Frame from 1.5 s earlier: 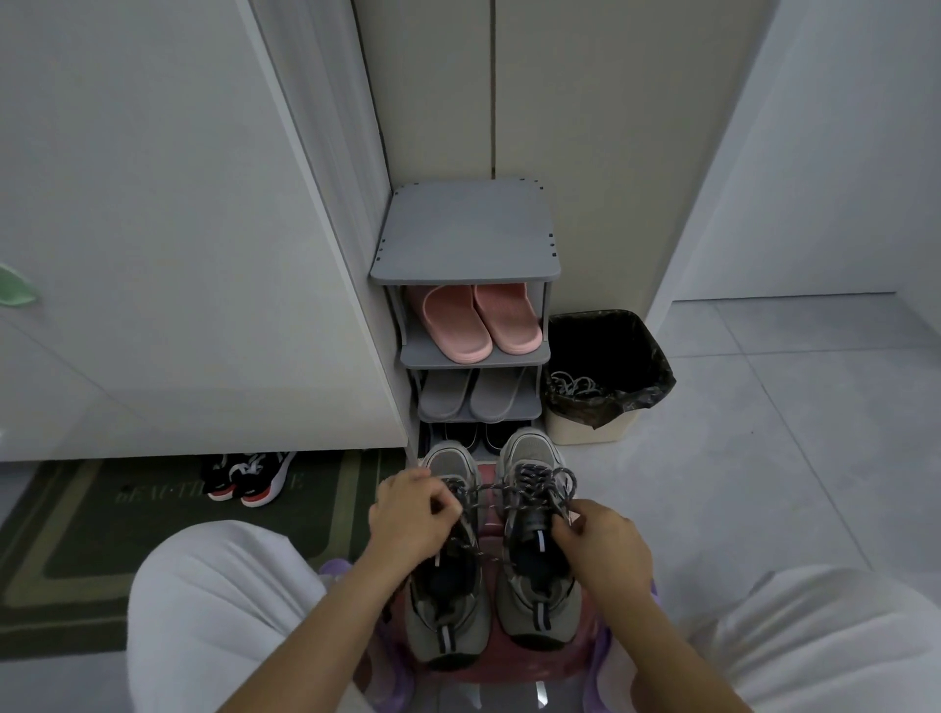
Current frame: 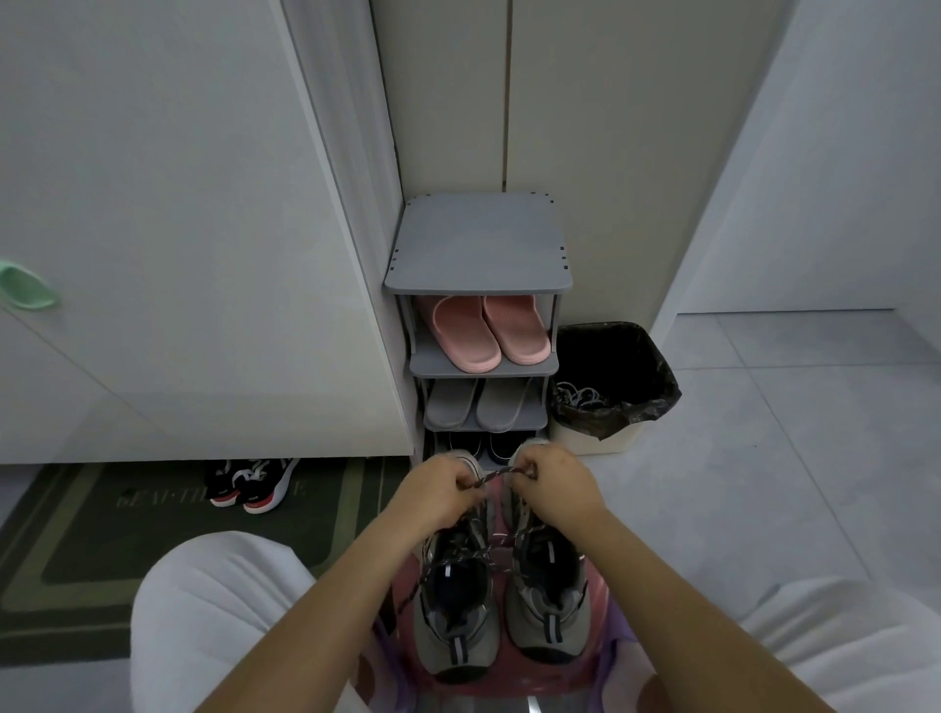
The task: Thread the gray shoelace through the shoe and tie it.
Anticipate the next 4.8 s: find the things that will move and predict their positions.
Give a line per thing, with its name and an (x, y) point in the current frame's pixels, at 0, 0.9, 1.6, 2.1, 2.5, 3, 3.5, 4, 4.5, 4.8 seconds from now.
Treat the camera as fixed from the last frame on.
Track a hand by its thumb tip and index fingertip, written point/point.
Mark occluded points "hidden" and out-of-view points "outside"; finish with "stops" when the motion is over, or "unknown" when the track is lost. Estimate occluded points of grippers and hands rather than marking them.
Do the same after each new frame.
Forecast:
dark gray speckled shoelace: (500, 475) (532, 496) (529, 495) (532, 497) (531, 494) (536, 499) (530, 499) (548, 501) (554, 510) (554, 516)
left hand: (487, 485)/(468, 500) (514, 507)/(515, 497) (512, 509)/(513, 497) (516, 504)/(523, 500) (528, 509)/(515, 493) (529, 510)/(515, 483) (526, 513)/(511, 487) (528, 512)/(507, 486) (524, 511)/(519, 508) (527, 505)/(524, 505)
right hand: (512, 473)/(516, 479) (547, 510)/(550, 514) (536, 511)/(526, 503) (534, 515)/(526, 512) (533, 513)/(528, 514) (551, 506)/(547, 511) (535, 502)/(533, 500) (591, 497)/(589, 501) (648, 530)/(644, 533) (609, 576)/(621, 601)

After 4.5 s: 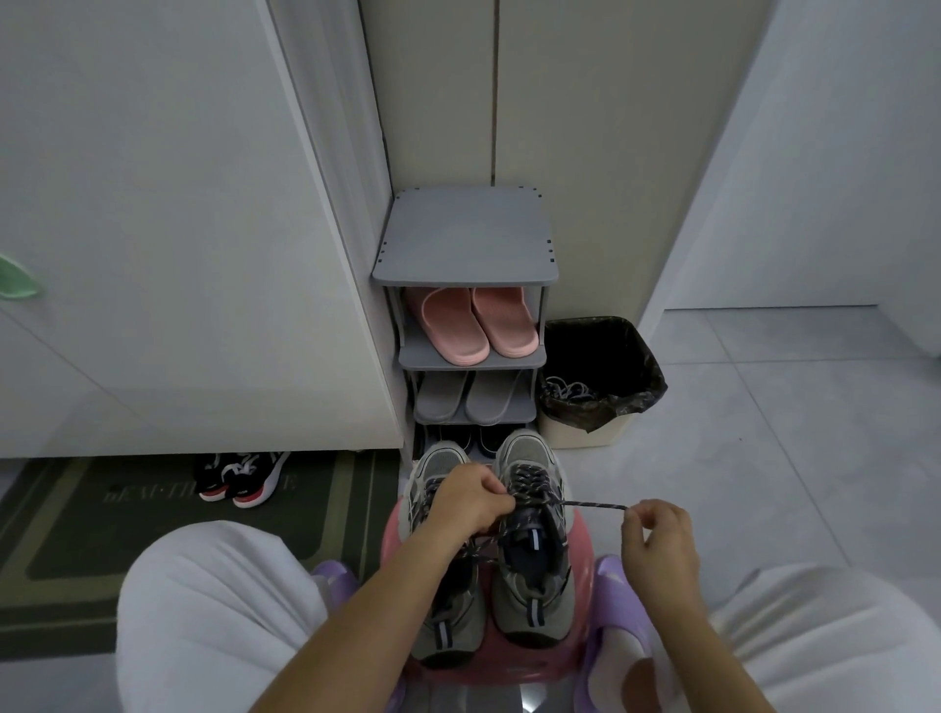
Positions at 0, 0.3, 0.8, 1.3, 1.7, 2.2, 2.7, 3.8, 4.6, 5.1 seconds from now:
left hand: (510, 499)/(505, 496) (513, 494)/(510, 494) (507, 489)/(507, 492) (506, 474)/(507, 480) (506, 473)/(508, 481) (506, 476)/(508, 476) (501, 464)/(504, 471) (525, 507)/(525, 477) (522, 506)/(519, 489) (515, 542)/(508, 542)
right hand: (631, 517)/(626, 520) (592, 562)/(604, 586) (550, 492)/(558, 508) (561, 489)/(561, 506) (560, 488)/(561, 498) (559, 481)/(556, 495) (564, 476)/(556, 484) (532, 513)/(538, 483) (539, 509)/(542, 486) (559, 544)/(572, 549)

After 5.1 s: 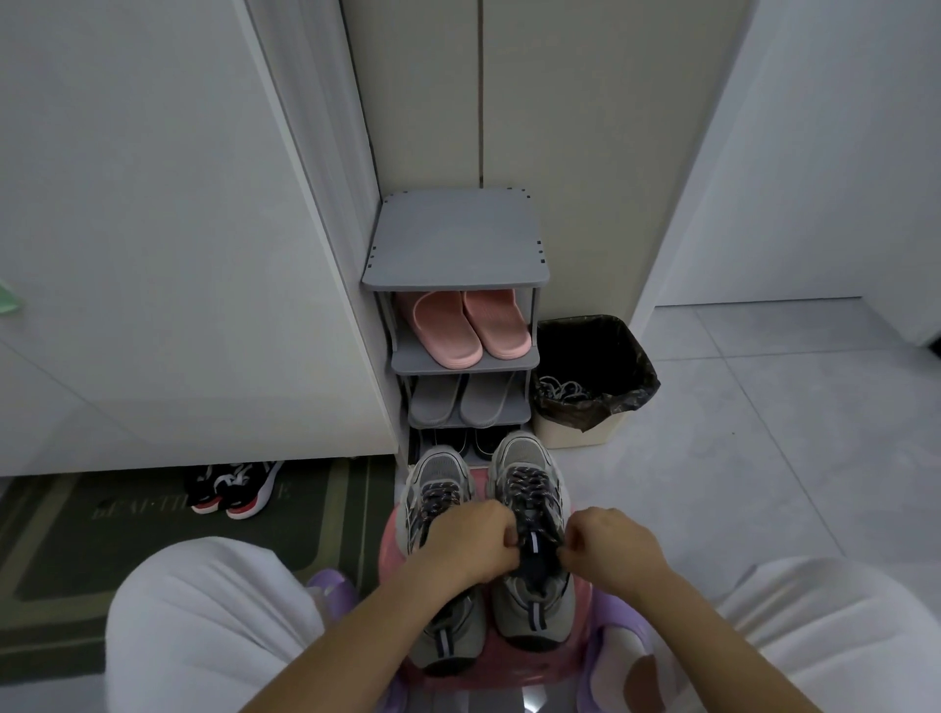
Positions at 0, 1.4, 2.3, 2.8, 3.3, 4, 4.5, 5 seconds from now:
left hand: (514, 545)/(508, 546) (424, 521)/(419, 521) (416, 515)/(418, 517) (411, 510)/(405, 520) (414, 499)/(417, 506) (414, 490)/(414, 500) (440, 514)/(441, 502) (434, 517)/(431, 495)
right hand: (558, 546)/(571, 550) (459, 509)/(476, 517) (481, 501)/(475, 507) (467, 496)/(467, 505) (473, 488)/(466, 493) (468, 478)/(464, 483) (459, 507)/(442, 499) (475, 492)/(448, 491)

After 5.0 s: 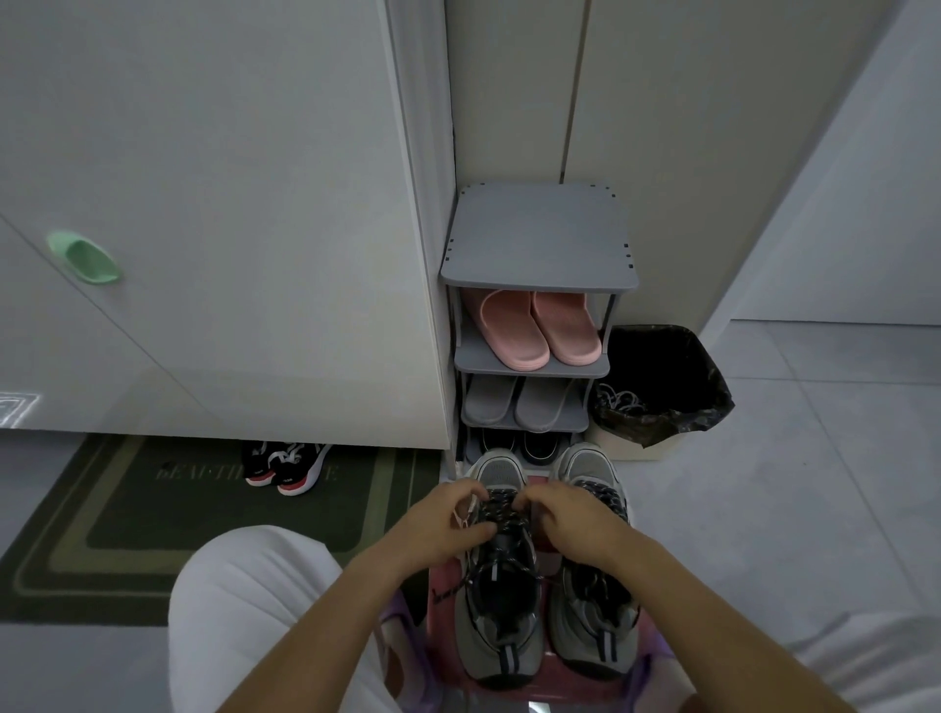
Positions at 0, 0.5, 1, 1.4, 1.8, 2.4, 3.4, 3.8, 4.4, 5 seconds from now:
gray sneaker: (593, 563) (593, 563) (593, 563) (593, 563) (593, 563) (595, 558) (643, 507) (673, 383) (607, 192) (585, 208)
gray sneaker: (500, 570) (500, 570) (500, 573) (499, 570) (499, 570) (503, 566) (539, 512) (548, 381) (516, 189) (510, 198)
dark gray speckled shoelace: (600, 503) (600, 503) (600, 503) (600, 503) (600, 503) (598, 511) (640, 453) (670, 320) (608, 145) (591, 165)
dark gray speckled shoelace: (500, 517) (502, 516) (504, 528) (504, 523) (502, 522) (506, 517) (547, 457) (558, 319) (521, 135) (516, 150)
left hand: (498, 526)/(495, 502) (497, 540)/(493, 507) (491, 559)/(477, 573) (499, 581)/(501, 573) (475, 587)/(464, 582) (561, 659)/(495, 532) (588, 599)/(549, 515) (591, 465)/(549, 376) (550, 219)/(512, 180) (538, 221)/(513, 187)
right hand: (543, 504)/(512, 499) (540, 516)/(514, 509) (520, 563)/(534, 571) (523, 566)/(523, 572) (519, 573)/(514, 571) (571, 638)/(609, 542) (607, 598)/(653, 540) (628, 477)/(701, 408) (581, 220)/(626, 174) (565, 226)/(603, 191)

